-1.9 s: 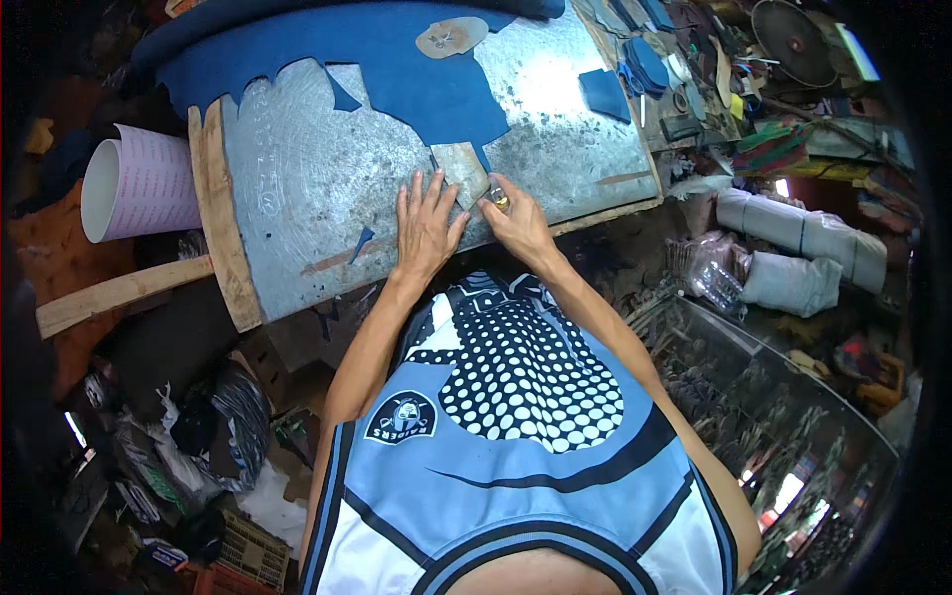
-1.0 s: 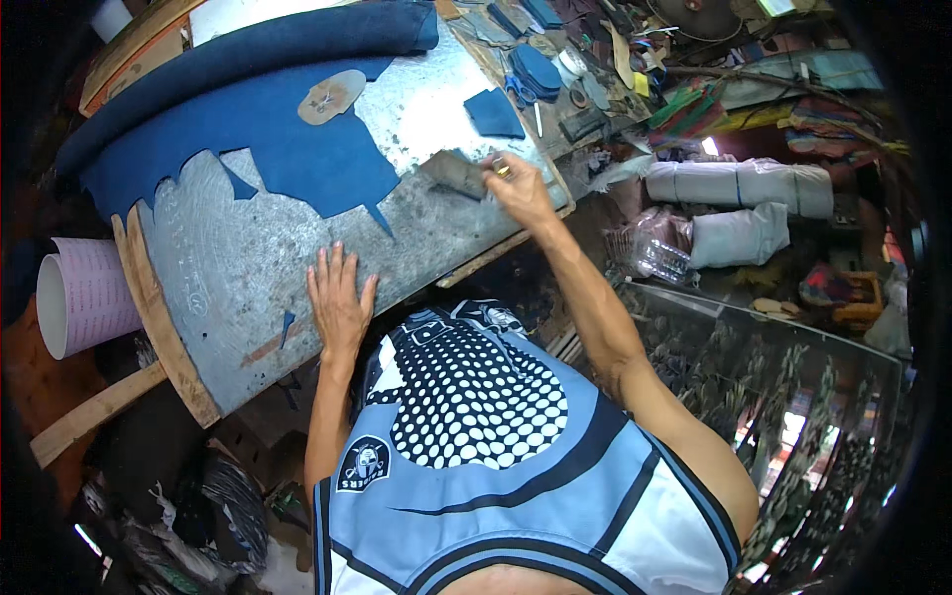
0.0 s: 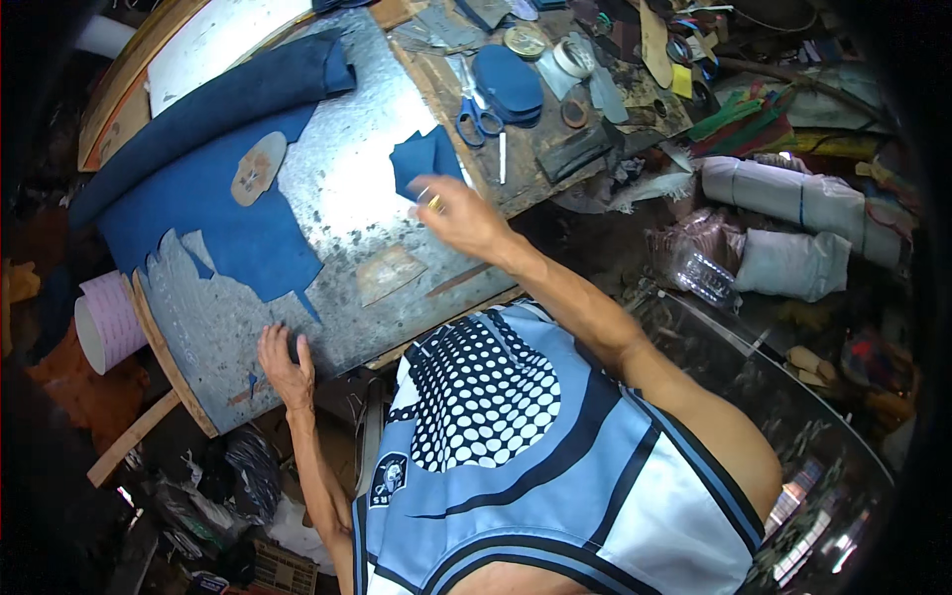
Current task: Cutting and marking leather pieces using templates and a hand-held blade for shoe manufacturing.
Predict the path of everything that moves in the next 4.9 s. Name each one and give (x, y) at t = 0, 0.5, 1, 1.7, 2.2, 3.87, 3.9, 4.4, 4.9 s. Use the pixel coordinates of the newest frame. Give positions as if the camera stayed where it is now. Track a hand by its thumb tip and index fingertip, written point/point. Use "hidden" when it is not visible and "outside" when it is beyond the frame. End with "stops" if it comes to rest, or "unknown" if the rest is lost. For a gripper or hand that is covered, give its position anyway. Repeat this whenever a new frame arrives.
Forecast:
metal-handled cutting blade: (431, 201) (516, 195) (480, 193) stops
cut blue leather piece: (415, 161) (418, 156) (365, 187) (364, 181) (361, 181) (348, 200) stops
stack of cut blue leather pieces: (443, 158) (443, 158) (443, 158) (443, 158) (443, 158) (429, 162) (430, 162) (426, 165) (414, 183)
white marking pen: (503, 158) (504, 150) (504, 145) (402, 141) (388, 158) (481, 135) (481, 144) (472, 172) (459, 193)
left hand: (304, 335)/(290, 324) (444, 179)/(390, 147) (376, 211)/(344, 177) (383, 200)/(354, 183) (385, 200)/(360, 185) (453, 186)/(422, 165) (454, 183)/(425, 160) (442, 184)/(412, 157) (427, 206)/(410, 181)
right hand: (423, 205)/(423, 181) (506, 164)/(517, 136) (504, 154)/(516, 146) (400, 144)/(391, 137) (388, 157)/(384, 153) (476, 128)/(467, 115) (476, 135)/(467, 121) (473, 169)/(464, 144) (471, 167)/(459, 164)

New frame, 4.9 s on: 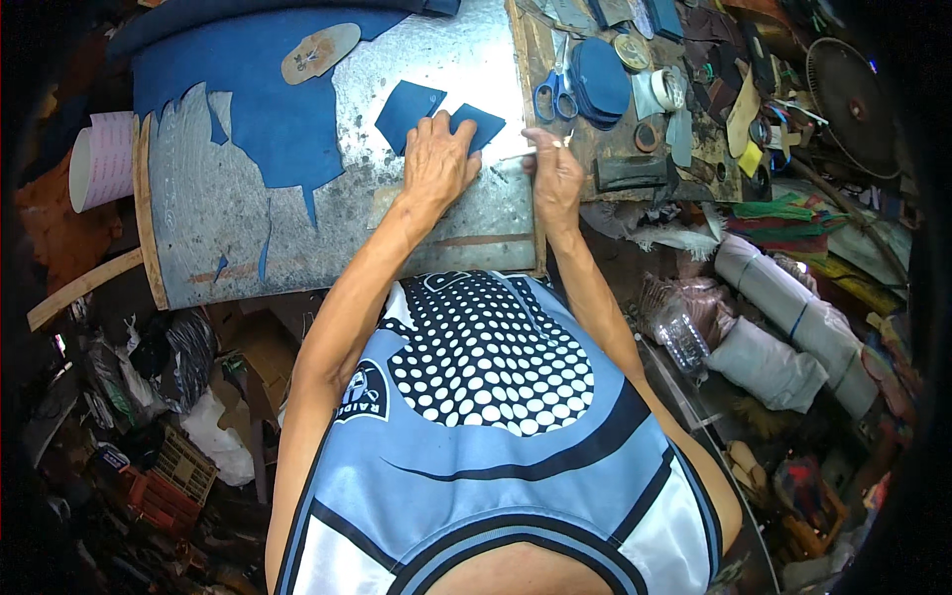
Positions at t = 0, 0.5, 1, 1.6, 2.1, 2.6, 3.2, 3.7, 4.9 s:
white marking pen: (521, 155) (514, 135) (529, 133) (536, 125) (523, 132) (532, 122) (513, 133) (545, 133) (500, 162)
left hand: (475, 156)/(469, 125) (480, 155)/(473, 125) (473, 138)/(467, 124) (483, 142)/(466, 127) (474, 131)/(464, 126) (483, 143)/(469, 129) (475, 131)/(464, 124) (473, 138)/(464, 119) (452, 153)/(457, 132)
right hand: (541, 136)/(526, 129) (509, 131)/(504, 128) (518, 127)/(511, 127) (523, 119)/(513, 119) (510, 128)/(507, 127) (515, 116)/(508, 115) (506, 128)/(504, 127) (555, 108)/(542, 128) (497, 156)/(504, 124)

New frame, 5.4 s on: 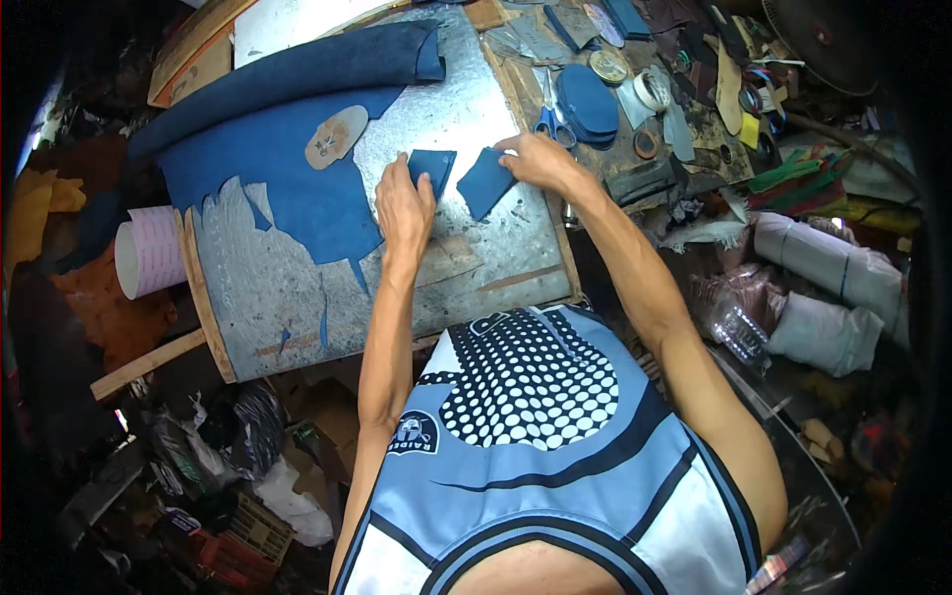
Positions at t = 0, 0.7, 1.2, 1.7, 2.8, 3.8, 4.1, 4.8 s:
cut blue leather piece: (431, 170) (429, 171) (441, 186) (417, 215) (494, 171) (496, 168) (521, 140) (489, 107)
stack of cut blue leather pieces: (486, 181) (487, 174) (490, 165) (490, 165) (501, 181) (501, 175) (527, 145) (493, 113)
white marking pen: (509, 153) (507, 180) (472, 180) hidden (509, 191) (533, 198) (562, 168) (537, 188)
left hand: (429, 175)/(410, 155) (418, 187)/(415, 153) (430, 198)/(434, 169) (405, 218)/(398, 201) (491, 157)/(502, 123) (487, 164)/(480, 156) (514, 138)/(502, 130) (485, 101)/(467, 91)
right hand: (506, 159)/(500, 149) (500, 175)/(496, 159) (460, 175)/(460, 157) (451, 220)/(444, 202) (494, 192)/(499, 176) (508, 193)/(520, 180) (536, 160)/(541, 146) (522, 185)/(520, 172)

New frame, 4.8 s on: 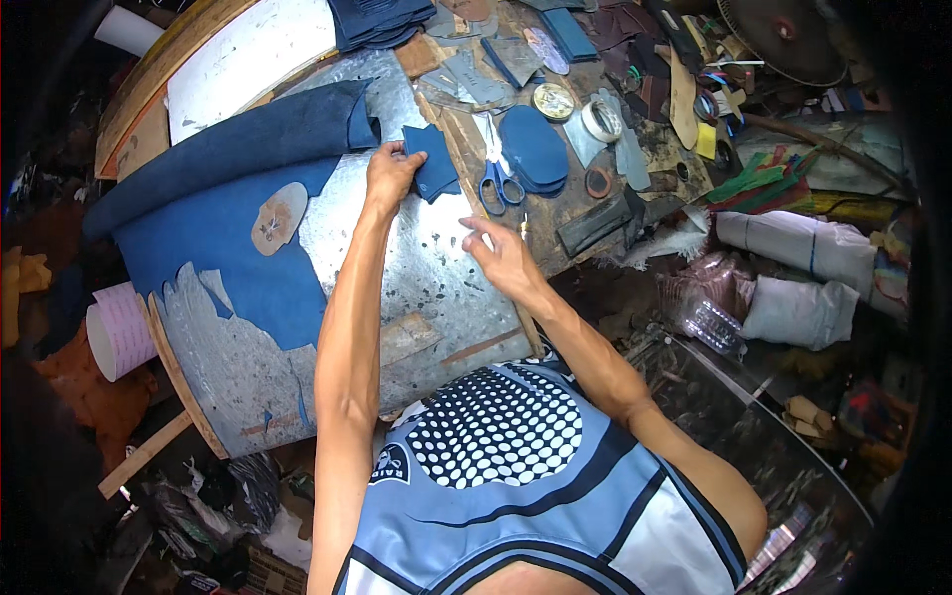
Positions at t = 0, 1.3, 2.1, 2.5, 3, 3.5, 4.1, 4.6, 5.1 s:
metal-handled cutting blade: hidden (544, 229) (479, 275) (382, 251) (413, 308) (409, 311) (445, 304) (543, 187) (481, 185)
tan angular template: (406, 336) (406, 336) (406, 336) (406, 336) (406, 336) (406, 336) (409, 329) (508, 212) (518, 210)
cut blue leather piece: (430, 161) (444, 134) stops
stack of cut blue leather pieces: (434, 168) (445, 142) stops
white marking pen: (485, 241) (540, 210) (543, 206) (543, 206) (543, 206) (543, 206) (543, 206) hidden hidden
large partly rolled blue leather hide: (220, 231) (220, 231) (221, 220) (217, 216) (215, 251) (216, 251) (204, 237) stops
left hand: (426, 153)/(409, 142) (361, 305)/(323, 286) (237, 265)/(235, 262) (258, 248)/(262, 263) (271, 292)/(264, 298) (333, 282)/(309, 247) (369, 352)/(337, 306) (332, 339)/(324, 310) (345, 350)/(319, 312)
right hand: (470, 239)/(467, 223) (530, 214)/(543, 185) (430, 243)/(439, 234) (354, 269)/(370, 254) (384, 318)/(392, 304) (384, 319)/(387, 306) (437, 320)/(436, 293) (536, 201)/(529, 187) (466, 179)/(482, 164)

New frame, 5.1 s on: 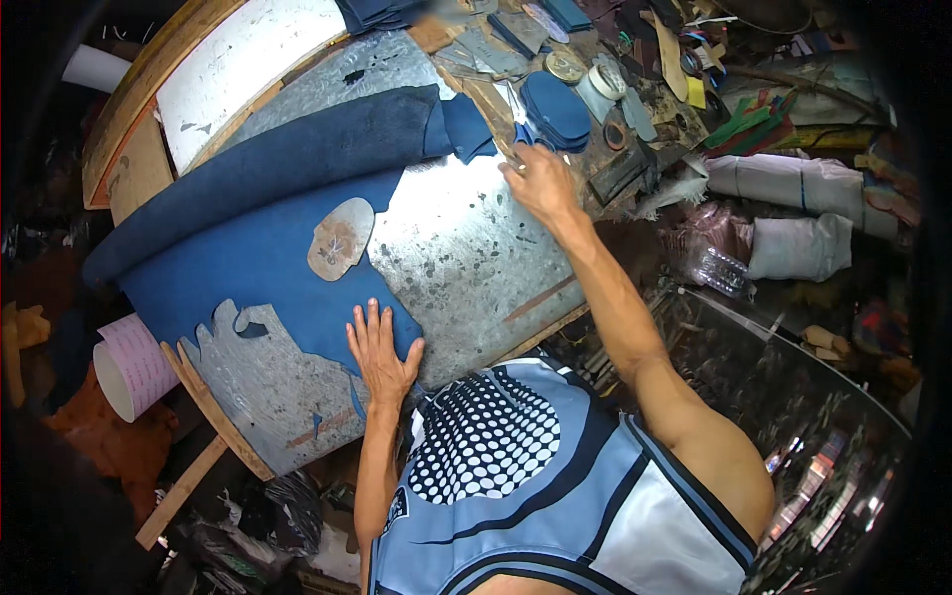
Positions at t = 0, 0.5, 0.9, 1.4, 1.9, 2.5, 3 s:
metal-handled cutting blade: (518, 167) (479, 116) (490, 117) (451, 58) (532, 85) (389, 299) (561, 375)
cut blue leather piece: (467, 126) (463, 129) (467, 130) (411, 47) (407, 59) hidden hidden
stack of cut blue leather pieces: (470, 132) (465, 135) (468, 136) (413, 53) (410, 64) hidden hidden
large partly rolled blue leather hide: (268, 253) (268, 253) (268, 253) (268, 253) (268, 253) (262, 257) (258, 271)
left hand: (419, 340)/(387, 309) (429, 341)/(390, 309) (433, 344)/(393, 311) (434, 347)/(393, 314) (413, 338)/(397, 323) (302, 319)/(318, 308) (322, 311)/(330, 301)
right hand: (508, 162)/(517, 148) (466, 132)/(486, 123) (467, 134)/(486, 126) (419, 52)/(434, 57) (504, 89)/(514, 94) (392, 300)/(387, 289) (540, 379)/(562, 379)

